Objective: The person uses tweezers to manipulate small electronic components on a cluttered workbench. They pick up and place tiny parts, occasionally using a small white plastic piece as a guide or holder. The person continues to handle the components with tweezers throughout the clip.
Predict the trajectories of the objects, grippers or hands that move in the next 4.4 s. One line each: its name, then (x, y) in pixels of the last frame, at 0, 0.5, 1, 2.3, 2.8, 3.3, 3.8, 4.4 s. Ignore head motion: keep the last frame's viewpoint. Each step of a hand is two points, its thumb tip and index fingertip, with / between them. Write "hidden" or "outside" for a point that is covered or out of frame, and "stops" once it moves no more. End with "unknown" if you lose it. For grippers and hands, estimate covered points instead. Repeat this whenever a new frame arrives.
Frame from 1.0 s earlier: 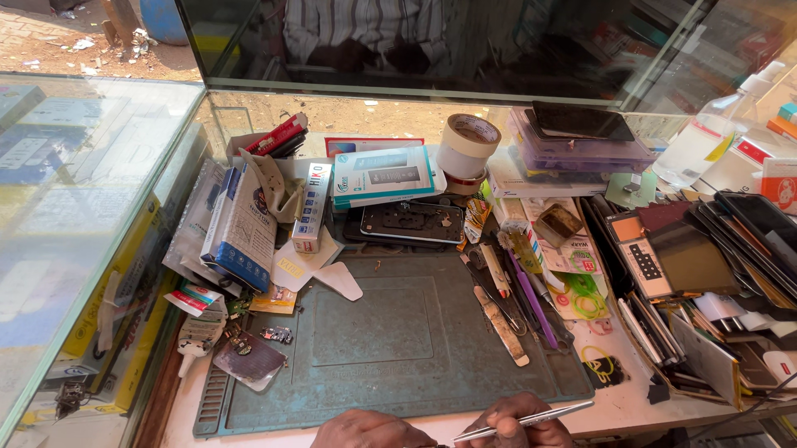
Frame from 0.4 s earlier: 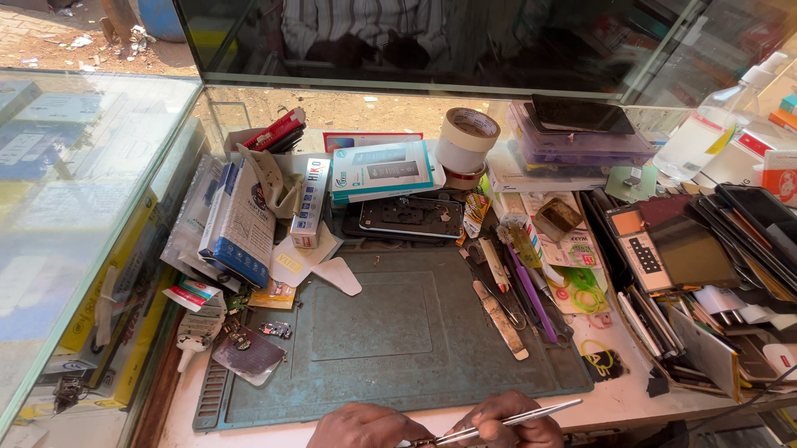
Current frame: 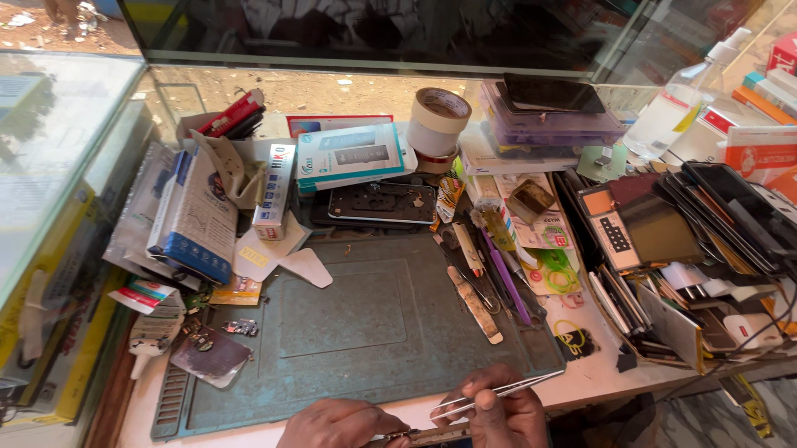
metal tweezers: (498, 392) (491, 395) (450, 363) (478, 356) (468, 364) (464, 365) (490, 372) (590, 364)
small narrow circuit board: (426, 437) (425, 430) hidden (394, 412) (390, 416) (392, 415) (396, 411) (401, 410)
left hand: (407, 444)/(396, 431) (403, 442)/(395, 427) (399, 403)/(389, 377) (399, 388)/(374, 409) (400, 391)/(373, 413) (403, 389)/(374, 412) (392, 414)/(383, 415) (394, 408)/(387, 408)
right hand: (486, 390)/(474, 391) (478, 390)/(457, 383) (436, 368)/(432, 346) (438, 369)/(451, 325) (432, 375)/(439, 337) (432, 377)/(434, 342) (459, 362)/(461, 346) (545, 340)/(553, 329)

